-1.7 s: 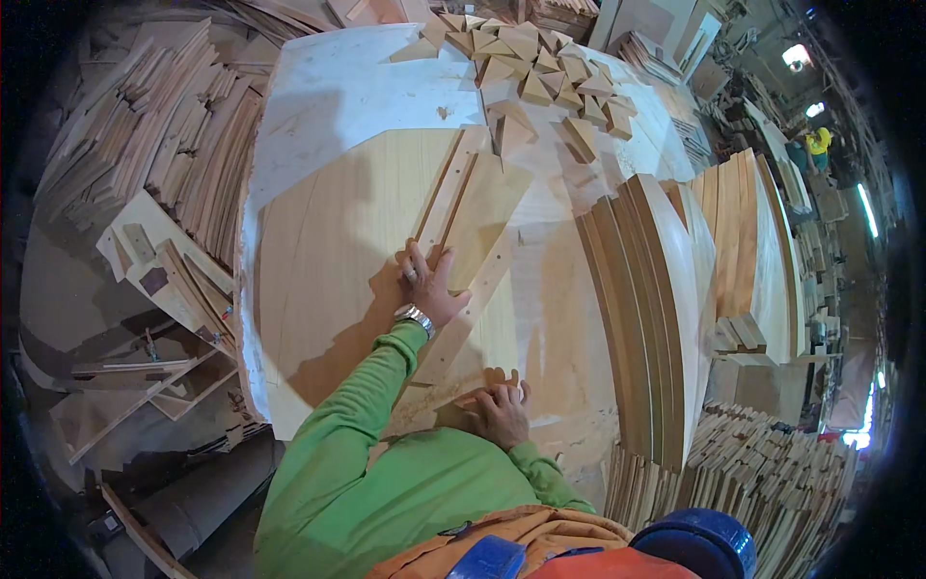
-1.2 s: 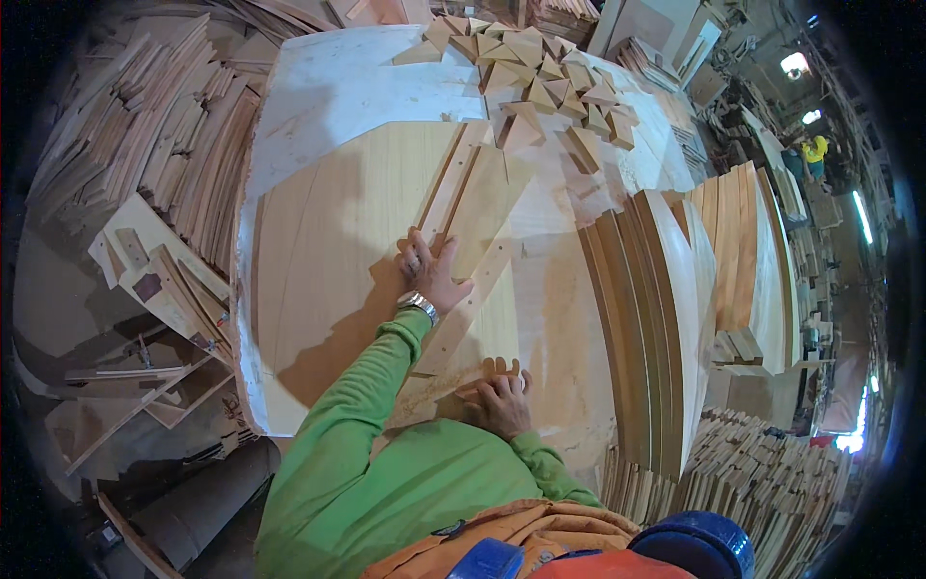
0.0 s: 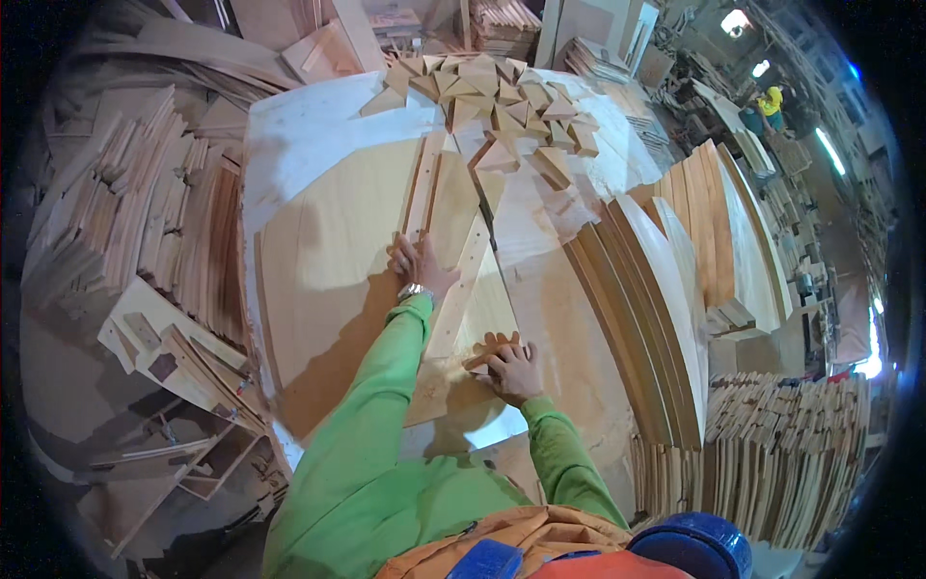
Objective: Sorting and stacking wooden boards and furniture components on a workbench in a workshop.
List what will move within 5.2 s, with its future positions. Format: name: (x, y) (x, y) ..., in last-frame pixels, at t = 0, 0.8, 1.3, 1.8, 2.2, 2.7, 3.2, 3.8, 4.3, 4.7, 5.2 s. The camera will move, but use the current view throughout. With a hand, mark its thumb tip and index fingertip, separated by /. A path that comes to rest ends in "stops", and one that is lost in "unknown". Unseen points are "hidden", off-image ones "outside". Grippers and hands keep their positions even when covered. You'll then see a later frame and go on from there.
plywood cutting jig with guide rails: (383, 287) (354, 333) stops
pale tapered wooden board: (451, 224) (410, 307) (405, 301) (410, 300) (410, 304) (412, 304) (420, 315) (686, 320) (689, 303) stops
left hand: (455, 273)/(424, 232) (373, 369)/(368, 356) (381, 380)/(380, 366) (383, 379)/(383, 366) (404, 386)/(391, 362) (410, 395)/(389, 365) (431, 364)/(425, 345) (673, 415)/(669, 393) (687, 380)/(683, 342) stops
right hand: (482, 376)/(486, 360) (382, 437)/(394, 442) (398, 436)/(406, 436) (389, 432)/(396, 431) (398, 449)/(403, 438) (394, 447)/(402, 447) (430, 492)/(438, 483) (654, 468)/(669, 455) (693, 413)/(701, 409) stops

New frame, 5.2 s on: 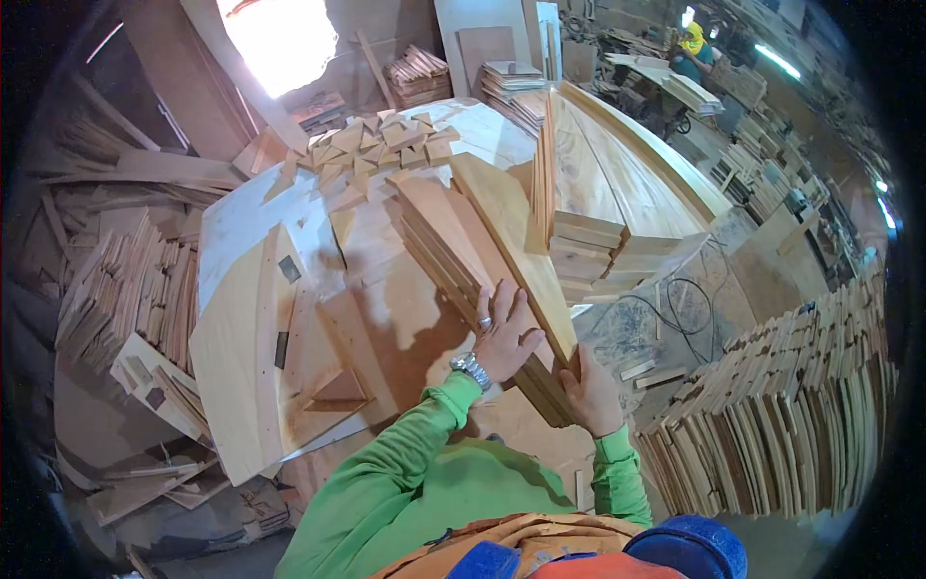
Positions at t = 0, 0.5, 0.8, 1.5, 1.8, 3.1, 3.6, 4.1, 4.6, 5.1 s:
yellowish tapered wooden board: (648, 148) (648, 148) (648, 148) (650, 156) (694, 158) (300, 336) (307, 309) (309, 295) (305, 303) (299, 310)
left hand: (538, 334)/(517, 294) (538, 336)/(517, 296) (531, 337)/(521, 293) (506, 348)/(496, 300) (529, 311)/(505, 259) (259, 320)/(270, 314) (304, 369)/(274, 336) (301, 347)/(285, 323) (300, 363)/(289, 341) (295, 382)/(287, 360)
right hand: (566, 371)/(573, 359) (583, 342)/(598, 318) (681, 226)/(708, 220) (706, 215)/(724, 190) (728, 215)/(756, 159) (301, 437)/(306, 429) (290, 413)/(301, 390) (338, 409)/(343, 384) (343, 405)/(341, 384) (339, 417)/(339, 402)

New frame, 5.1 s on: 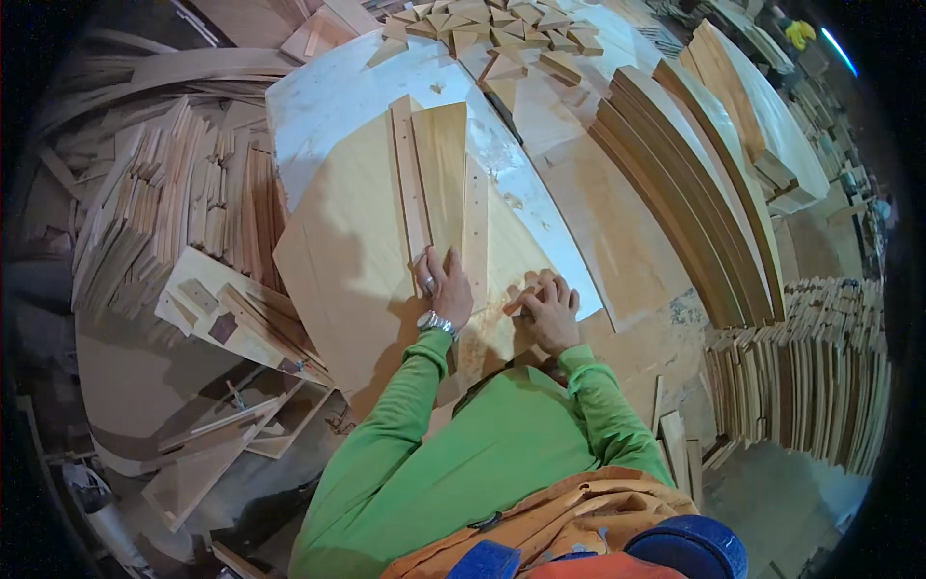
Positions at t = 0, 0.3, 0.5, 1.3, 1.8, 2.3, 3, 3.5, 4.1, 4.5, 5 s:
plywood cutting jig with guide rails: (405, 263) (418, 293) (429, 317) (475, 311) (471, 286) (457, 254) (443, 231) (438, 223) (424, 192) (420, 194) (413, 249)
yellowish tapered wooden board: (444, 188) (463, 226) (480, 251) (540, 244) (536, 217) (522, 186) (507, 166) (501, 153) (480, 123) (477, 125) (455, 193)
left hand: (462, 277)/(451, 249) (470, 313)/(456, 282) (479, 285)/(439, 266) (544, 285)/(503, 262) (541, 265)/(502, 244) (523, 235)/(486, 214) (513, 209)/(473, 189) (514, 214)/(471, 176) (494, 170)/(451, 137) (491, 173)/(450, 146) (453, 247)/(434, 228)
right hand: (525, 317)/(526, 299) (536, 362)/(538, 352) (552, 394)/(552, 381) (587, 409)/(591, 391) (585, 391)/(587, 371) (575, 359)/(577, 340) (565, 333)/(566, 314) (559, 314)/(560, 295) (536, 260)/(536, 242) (533, 256)/(535, 239) (460, 323)/(472, 320)

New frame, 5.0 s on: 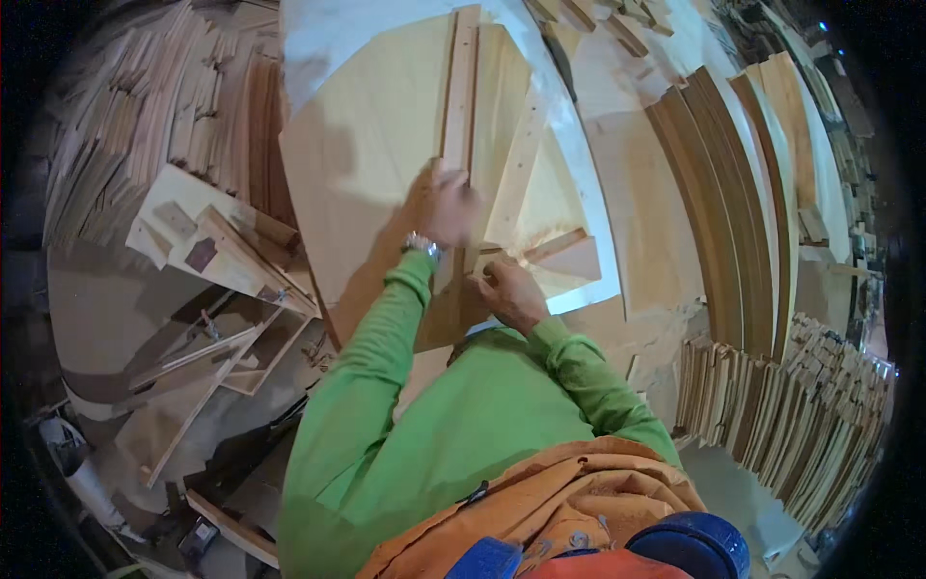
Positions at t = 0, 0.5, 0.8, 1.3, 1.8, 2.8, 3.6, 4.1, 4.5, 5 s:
yellowish tapered wooden board: (495, 138) (502, 133) (471, 128) (579, 153) (775, 212) (768, 203) (755, 192) (760, 172) stops
reddish tapered wooden board: hidden hidden hidden (803, 153) (803, 153) (803, 153) (807, 143) (804, 136) (804, 139) (825, 245)
left hand: (481, 197)/(461, 169) (464, 224)/(466, 213) (440, 224)/(432, 195) (584, 235)/(562, 185) (768, 266)/(752, 211) (759, 259)/(738, 230) (776, 253)/(751, 206) (782, 259)/(778, 205) (799, 299)/(814, 265) (795, 262)/(820, 224)
right hand: (476, 284)/(487, 280) (464, 274)/(472, 270) (459, 269)/(476, 280) (589, 350)/(596, 348) (762, 355)/(765, 356) (771, 347)/(780, 314) (798, 206)/(816, 174) (805, 199)/(804, 172) (805, 195)/(803, 174) (847, 323)/(852, 307)

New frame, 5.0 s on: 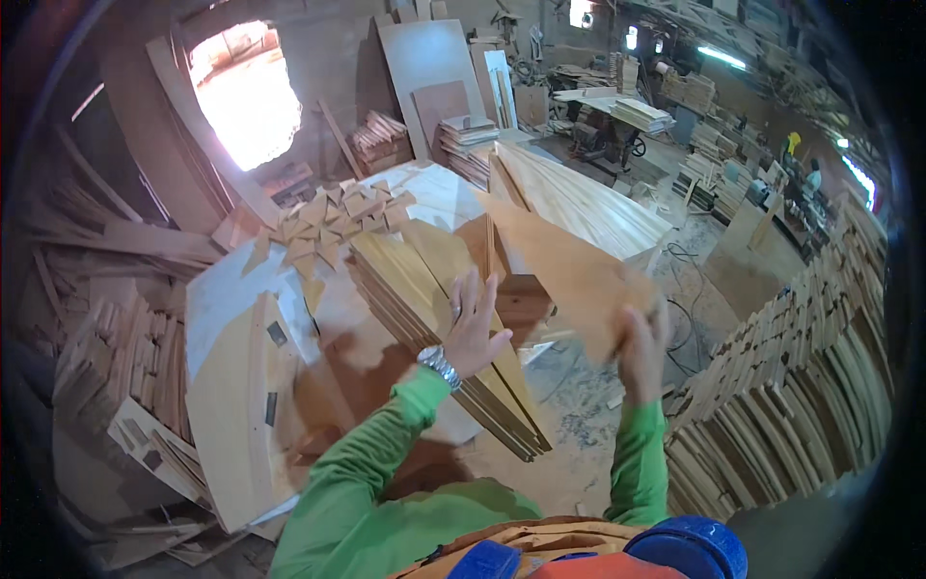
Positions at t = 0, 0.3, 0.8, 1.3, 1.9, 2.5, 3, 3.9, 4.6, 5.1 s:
plywood cutting jig with guide rails: (255, 408) (255, 408) (255, 408) (259, 417) (243, 426) (249, 427) (243, 433) (290, 478) (299, 462) (291, 438)
reddish tapered wooden board: (576, 272) (598, 361) (376, 434) (254, 415) (263, 382) (267, 370) (258, 379) (315, 412) (336, 397) (327, 377)
left hand: (506, 334)/(489, 276) (458, 295)/(459, 233) (293, 500)/(280, 475) (259, 500)/(249, 486) (264, 457)/(253, 446) (269, 432)/(252, 410) (263, 446)/(252, 427) (328, 469)/(294, 455) (342, 459)/(309, 440) (328, 434)/(298, 415)
right hand: (630, 311)/(632, 285) (695, 418)/(706, 381) (374, 316)/(384, 295) (329, 457)/(329, 437) (316, 480)/(306, 461) (311, 479)/(305, 459) (310, 482)/(304, 464) (383, 543)/(381, 519) (386, 540)/(390, 522) (369, 515)/(371, 497)

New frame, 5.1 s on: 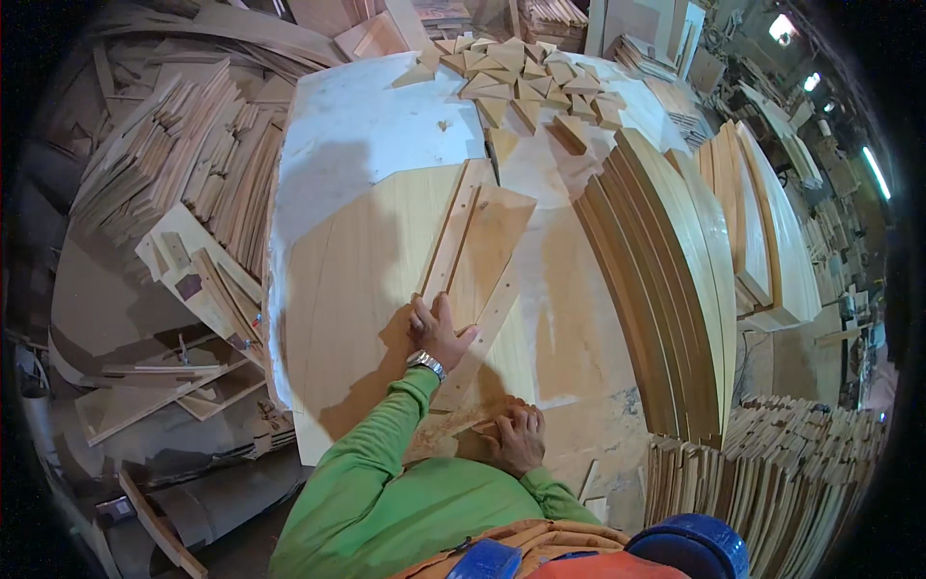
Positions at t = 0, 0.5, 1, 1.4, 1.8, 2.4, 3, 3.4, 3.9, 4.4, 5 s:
plywood cutting jig with guide rails: (405, 311) (403, 293) (403, 288) (403, 279) (404, 270) (405, 239) (385, 262) (369, 283) (376, 268) (363, 267) (363, 267)
reddish tapered wooden board: (486, 253) (482, 234) (479, 225) (476, 211) (472, 202) (463, 171) (434, 198) (407, 236) (400, 228) (400, 238) (575, 272)
left hand: (475, 329)/(440, 292) (469, 306)/(437, 270) (467, 292)/(437, 258) (468, 276)/(436, 244) (466, 262)/(435, 230) (462, 216)/(431, 187) (428, 261)/(400, 228) (380, 384)/(359, 343) (355, 342)/(352, 324) (355, 374)/(353, 363) (396, 384)/(399, 372)
right hand: (486, 438)/(498, 419) (486, 414)/(498, 396) (486, 402)/(497, 382) (485, 384)/(496, 365) (482, 368)/(492, 350) (474, 317)/(483, 297) (449, 349)/(448, 336) (435, 366)/(442, 351) (432, 365)/(438, 347) (359, 301)/(358, 305) (521, 444)/(527, 425)

